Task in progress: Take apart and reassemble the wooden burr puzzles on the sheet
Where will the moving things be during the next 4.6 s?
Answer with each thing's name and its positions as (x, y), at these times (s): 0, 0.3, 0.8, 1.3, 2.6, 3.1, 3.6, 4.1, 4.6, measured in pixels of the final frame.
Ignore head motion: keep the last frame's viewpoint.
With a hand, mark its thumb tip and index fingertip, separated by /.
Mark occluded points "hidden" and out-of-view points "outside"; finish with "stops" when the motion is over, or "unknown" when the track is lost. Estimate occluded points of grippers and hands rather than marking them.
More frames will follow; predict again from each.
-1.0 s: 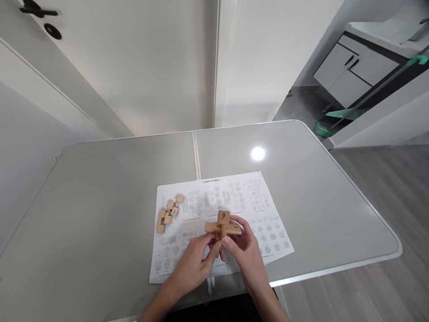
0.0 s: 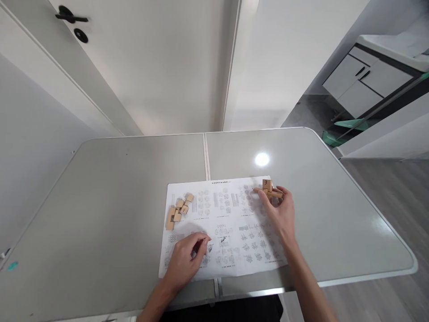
chunky light wooden burr puzzle: (179, 210) (179, 210) (179, 210) (182, 209) (215, 218) (210, 218) (222, 214) (220, 215) (221, 223)
left hand: (207, 240)/(211, 246) (207, 241)/(210, 247) (207, 244)/(210, 250) (187, 225)/(181, 205) (219, 239)/(219, 207) (203, 239)/(202, 208) (220, 233)/(218, 201) (225, 234)/(224, 205) (227, 236)/(228, 213)
right hand: (262, 195)/(276, 187) (264, 197)/(281, 188) (260, 234)/(258, 230) (259, 234)/(256, 231) (251, 232)/(249, 229) (222, 223)/(225, 205) (228, 224)/(236, 207) (221, 221)/(226, 208) (218, 226)/(225, 217)

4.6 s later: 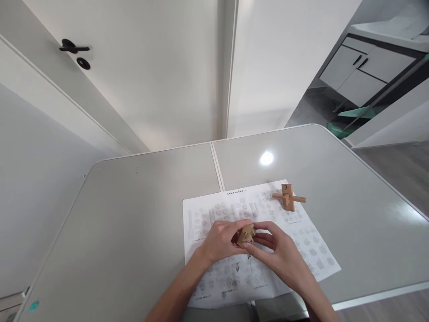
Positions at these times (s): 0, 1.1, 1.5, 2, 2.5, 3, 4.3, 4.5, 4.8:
chunky light wooden burr puzzle: (246, 236) (240, 226) (238, 225) (233, 215) (232, 215) (239, 223) (241, 226) (244, 230) (245, 233)
left hand: (256, 250)/(252, 224) (251, 255)/(243, 217) (250, 253)/(242, 217) (243, 233)/(235, 207) (241, 229)/(232, 205) (253, 242)/(239, 209) (254, 254)/(247, 218) (253, 261)/(249, 221) (251, 267)/(252, 222)
right hand: (247, 242)/(251, 230) (246, 226)/(240, 232) (245, 224)/(238, 225) (251, 223)/(249, 218) (239, 235)/(240, 228) (260, 235)/(255, 228) (258, 236)/(254, 222) (254, 236)/(248, 229) (255, 235)/(251, 252)

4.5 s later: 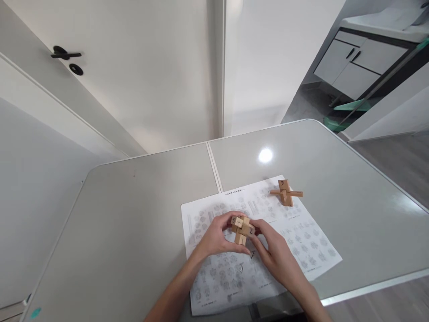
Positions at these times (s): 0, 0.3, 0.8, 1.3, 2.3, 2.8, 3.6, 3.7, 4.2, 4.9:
chunky light wooden burr puzzle: (242, 228) (242, 231) (273, 219) (304, 221) stops
left hand: (252, 258)/(247, 219) (249, 265)/(249, 220) (243, 248)/(246, 207) (229, 226)/(243, 211) (201, 197)/(205, 197) (204, 192)/(207, 194) (212, 179)/(213, 182) stops
right hand: (252, 233)/(245, 227) (252, 233)/(249, 249) (278, 225)/(272, 237) (307, 227)/(301, 228) (274, 248)/(269, 249) (273, 251)/(266, 253) (233, 212)/(234, 218) (232, 209)/(232, 215) (233, 211)/(233, 217) (235, 207)/(236, 213)

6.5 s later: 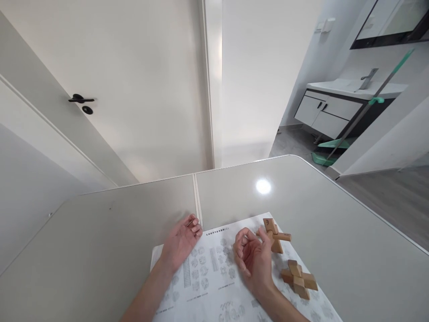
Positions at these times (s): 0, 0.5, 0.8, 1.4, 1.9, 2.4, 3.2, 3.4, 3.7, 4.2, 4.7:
flat three-piece wooden cross puzzle: (273, 235) (273, 235) (274, 235) (269, 232) (243, 237) (223, 263) (215, 245) (214, 245) (214, 246) (213, 240) (212, 239)
left hand: (191, 218)/(191, 219) (192, 219)/(192, 220) (192, 219)/(192, 220) (191, 219)/(191, 220) (200, 225)/(205, 231) (211, 307)/(228, 241) (211, 276)/(216, 231) (212, 274)/(215, 230) (211, 276)/(216, 229) (205, 250)/(215, 230) (207, 251)/(213, 224)
right hand: (255, 225)/(242, 244) (262, 223)/(244, 238) (266, 223)/(248, 233) (261, 223)/(251, 235) (228, 240)/(224, 257) (215, 274)/(223, 289) (218, 258)/(221, 272) (217, 260)/(221, 276) (218, 260)/(221, 276) (218, 255)/(225, 273) (218, 256)/(229, 272)

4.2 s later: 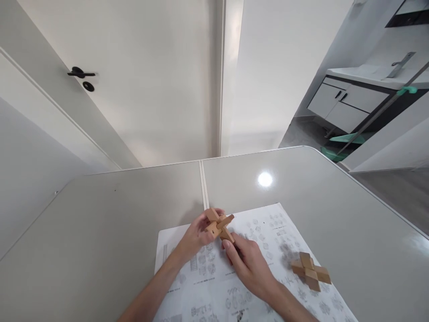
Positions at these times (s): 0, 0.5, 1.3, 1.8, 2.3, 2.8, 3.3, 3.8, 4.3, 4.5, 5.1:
flat three-piece wooden cross puzzle: (219, 226) (218, 225) (224, 231) (229, 227) (236, 215) (233, 221) (233, 224) (231, 229) (233, 232) stops
left hand: (214, 236)/(223, 217) (216, 237)/(220, 210) (240, 264)/(227, 212) (238, 257)/(231, 227) (217, 221)/(220, 228) (219, 221)/(220, 227) (216, 221)/(219, 218) (218, 221)/(223, 219) (219, 221)/(222, 226) stops
right hand: (225, 241)/(232, 259) (226, 242)/(236, 259) (238, 224)/(240, 246) (239, 222)/(239, 244) (251, 216)/(244, 234) (249, 218)/(245, 238) (247, 219)/(238, 215) (246, 225)/(234, 227) (245, 227)/(234, 226) (245, 228)/(237, 226) (244, 224)/(237, 219)

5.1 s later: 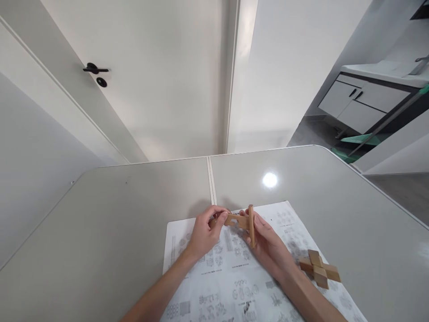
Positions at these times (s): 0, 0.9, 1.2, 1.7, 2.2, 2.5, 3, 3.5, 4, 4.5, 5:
flat three-piece wooden cross puzzle: (243, 223) (232, 213) (239, 215) (236, 218) (241, 223) (237, 229) (232, 229) (230, 227) (229, 227) (229, 226) (225, 231)
chunky light wooden burr puzzle: (319, 269) (319, 269) (319, 269) (319, 269) (319, 269) (319, 269) (319, 269) (319, 269) (313, 266) (269, 229) (239, 223)
left hand: (226, 212)/(229, 218) (215, 203)/(218, 206) (222, 211)/(224, 213) (232, 224)/(233, 228) (236, 232)/(237, 233) (231, 230)/(231, 233) (230, 221)/(232, 220) (237, 236)/(234, 219) (233, 234)/(234, 218) (235, 227)/(233, 219) (244, 235)/(237, 222)
right hand: (252, 217)/(244, 212) (255, 216)/(254, 229) (253, 215)/(250, 226) (251, 215)/(247, 222) (250, 216)/(250, 226) (244, 219)/(248, 229) (241, 225)/(239, 228) (285, 252)/(284, 242) (312, 277)/(314, 261) (272, 239)/(273, 228) (247, 230)/(242, 219)

